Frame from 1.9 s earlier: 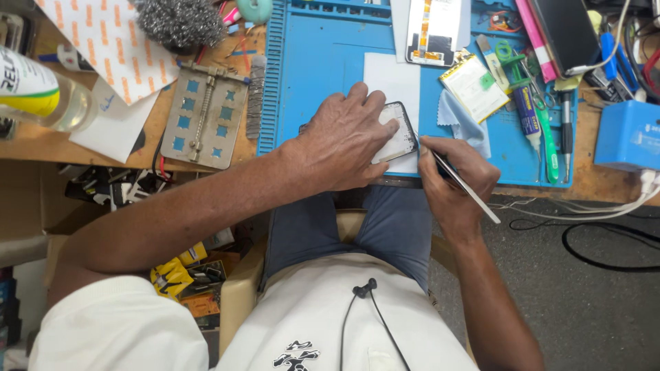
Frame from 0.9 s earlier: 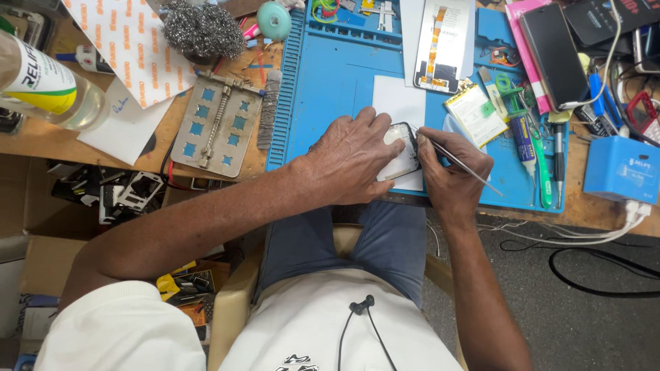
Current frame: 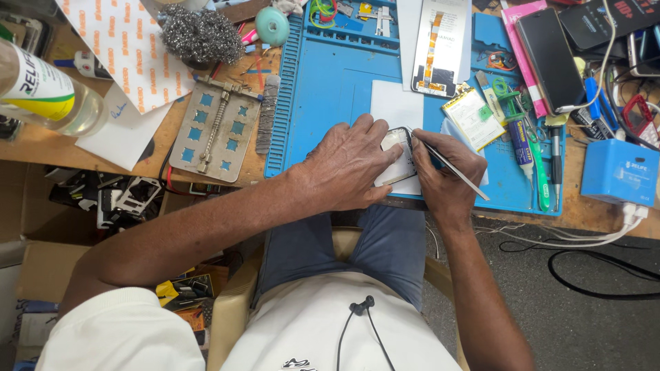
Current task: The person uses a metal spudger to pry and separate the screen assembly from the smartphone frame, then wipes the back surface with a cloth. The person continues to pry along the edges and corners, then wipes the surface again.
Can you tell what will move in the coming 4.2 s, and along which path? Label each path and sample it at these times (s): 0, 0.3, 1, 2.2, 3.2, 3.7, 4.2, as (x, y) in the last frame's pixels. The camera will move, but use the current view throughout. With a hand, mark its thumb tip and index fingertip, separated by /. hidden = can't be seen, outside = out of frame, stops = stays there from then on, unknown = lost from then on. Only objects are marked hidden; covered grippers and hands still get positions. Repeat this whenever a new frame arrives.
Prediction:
smartphone frame: (366, 163) (367, 162) (367, 163) (368, 164) (371, 168) stops
metal tweezers (prying tool): (452, 168) (457, 171) (451, 170) (450, 167) (454, 173) (461, 199) (472, 214)
right hand: (417, 142)/(420, 129) (420, 143)/(423, 132) (415, 141)/(418, 130) (416, 141)/(419, 130) (422, 146)/(424, 135) (431, 168)/(433, 156) (438, 185)/(439, 175)

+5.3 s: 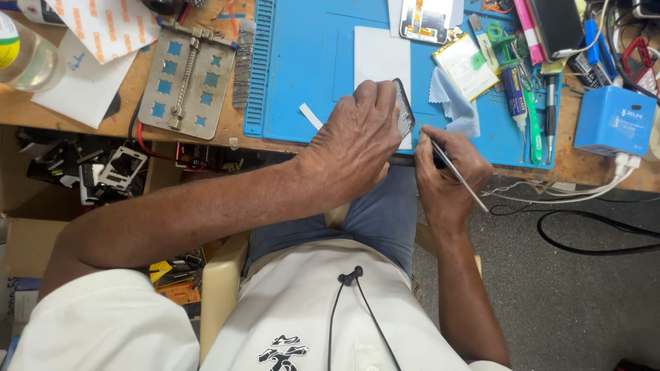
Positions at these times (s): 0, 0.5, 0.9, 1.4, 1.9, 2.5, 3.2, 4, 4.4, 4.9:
smartphone frame: (373, 126) (375, 128) (370, 135) (368, 135) (366, 136) (365, 133) (365, 131) (381, 98) stops
metal tweezers (prying tool): (455, 171) (463, 172) (457, 174) (456, 175) (455, 159) (456, 153) (461, 147) (477, 130) stops
light blue cloth with zigzag edges: (454, 103) (454, 103) (454, 103) (454, 103) (454, 103) (454, 103) (454, 103) (454, 103) (457, 114) (575, 31)
left hand: (372, 148)/(366, 114) (374, 149)/(363, 125) (382, 161)/(366, 120) (379, 159)/(365, 121) (381, 160)/(367, 122) (382, 160)/(370, 120) (381, 157)/(371, 118) (377, 131)/(394, 77) (349, 129)/(352, 64) (337, 123)/(338, 64)
right hand: (422, 136)/(426, 126) (428, 135)/(432, 126) (426, 136)/(431, 125) (426, 136)/(430, 123) (424, 130)/(428, 119) (423, 123)/(427, 112) (417, 108)/(420, 99) (543, 108)/(552, 102) (469, 107)/(475, 100) (614, 38)/(623, 27)

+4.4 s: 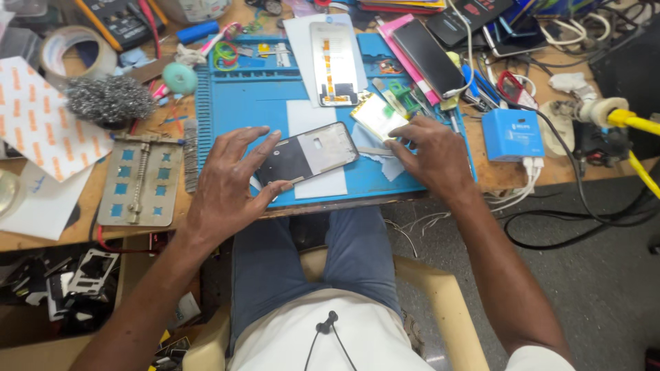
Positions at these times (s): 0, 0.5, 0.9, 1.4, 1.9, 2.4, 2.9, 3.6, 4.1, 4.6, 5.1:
light blue cloth with zigzag edges: (379, 153) (440, 75) (447, 99) (467, 80) (485, 70) (477, 71) stops
crumpled light blue wiping cloth: (134, 58) (134, 58) (134, 58) (134, 58) hidden hidden hidden (134, 53) (101, 13) (139, 71) outside
left hand: (288, 186)/(276, 135) (278, 182)/(265, 137) (272, 180)/(259, 140) (206, 197)/(190, 170) (153, 217)/(131, 194) (176, 204)/(160, 187) (186, 53)/(179, 47) (124, 41)/(133, 40) outside (103, 32)/(106, 20) outside
right hand: (390, 144)/(393, 138) (473, 73)/(475, 65) (470, 95)/(474, 72) (498, 100)/(490, 88) (505, 92)/(506, 73) (503, 70)/(494, 55) (405, 156)/(405, 146) (424, 153)/(423, 142) (419, 155)/(418, 146) (168, 77)/(157, 54) outside

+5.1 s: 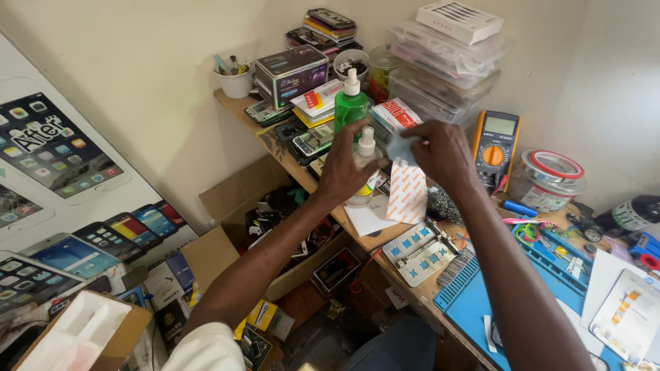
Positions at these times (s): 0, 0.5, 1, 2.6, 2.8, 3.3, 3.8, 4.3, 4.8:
smartphone frame: (552, 348) (552, 348) (552, 348) (552, 348) (555, 356) (510, 353) (504, 353) (507, 354) (513, 353)
crumpled light blue wiping cloth: (402, 148) (391, 149) (380, 140) outside outside outside outside outside outside
left hand: (382, 156)/(364, 121) (364, 127)/(369, 122) (358, 144)/(368, 127) unknown
right hand: (419, 142)/(407, 131) (390, 145)/(389, 132) (379, 137)/(376, 126) outside outside outside outside outside/(585, 367) (596, 370)/(610, 354)

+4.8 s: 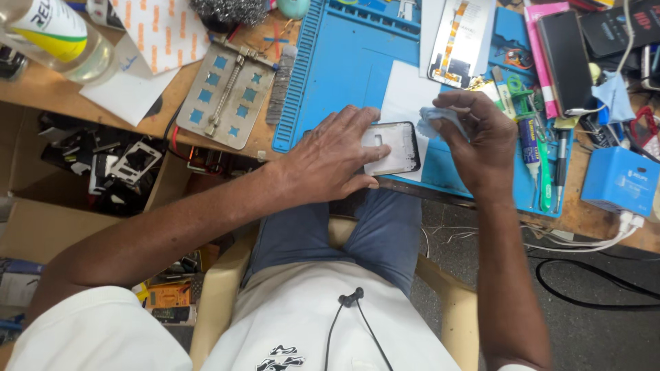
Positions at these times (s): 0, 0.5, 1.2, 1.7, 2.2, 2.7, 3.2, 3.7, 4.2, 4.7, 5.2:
smartphone frame: (366, 148) (358, 150) (374, 136) (375, 106) (372, 107) (361, 117) (363, 122) (365, 125) (364, 129) stops
metal tweezers (prying tool): (491, 179) (491, 179) (491, 179) (491, 179) (491, 179) (491, 179) (491, 179) (491, 179) (491, 179) (476, 157) (539, 172)
crumpled light blue wiping cloth: (438, 122) (364, 125) (439, 133) (442, 143) (378, 69) (319, 81) (321, 86) (362, 63) (427, 127) (449, 114) (449, 114)
left hand: (373, 188)/(386, 151) (361, 185)/(378, 168) (346, 156)/(359, 75) (310, 53)/(357, 32) (307, 56)/(357, 45) (313, 62)/(359, 50) (313, 64)/(365, 57) (302, 64)/(373, 64) (296, 59)/(380, 60) (301, 59)/(376, 59) (301, 61)/(372, 59)
right hand: (429, 124)/(437, 101) (363, 128)/(354, 108) (429, 139)/(424, 118) (425, 140)/(429, 126) (379, 76)/(381, 61) (342, 92)/(328, 75) (344, 84)/(330, 73) (377, 61)/(365, 47) (435, 130)/(427, 109) (483, 172)/(483, 141) (543, 171)/(534, 165)

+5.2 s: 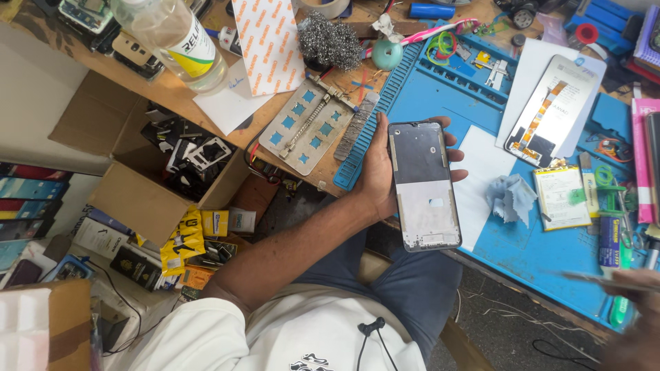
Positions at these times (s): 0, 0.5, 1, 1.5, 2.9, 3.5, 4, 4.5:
smartphone frame: (424, 185) (422, 188) (427, 189) (433, 189) (439, 199) stops
metal tweezers (prying tool): (614, 283) (635, 264) (537, 160) (517, 160) (483, 198) (498, 201) (551, 195) (518, 182)
left hand: (376, 110)/(445, 122) (375, 112)/(445, 125) (375, 114)/(445, 124) (384, 116)/(446, 127) (417, 133)/(453, 140) (414, 131)/(454, 141) (443, 124)/(450, 143) (449, 127)/(451, 147)
right hand: (620, 281)/(609, 270) (571, 228)/(602, 230) (474, 151)/(476, 141) (465, 154)/(470, 141) (452, 164)/(458, 159) (459, 163)/(464, 155) (501, 171)/(490, 165) (462, 172)/(470, 155)

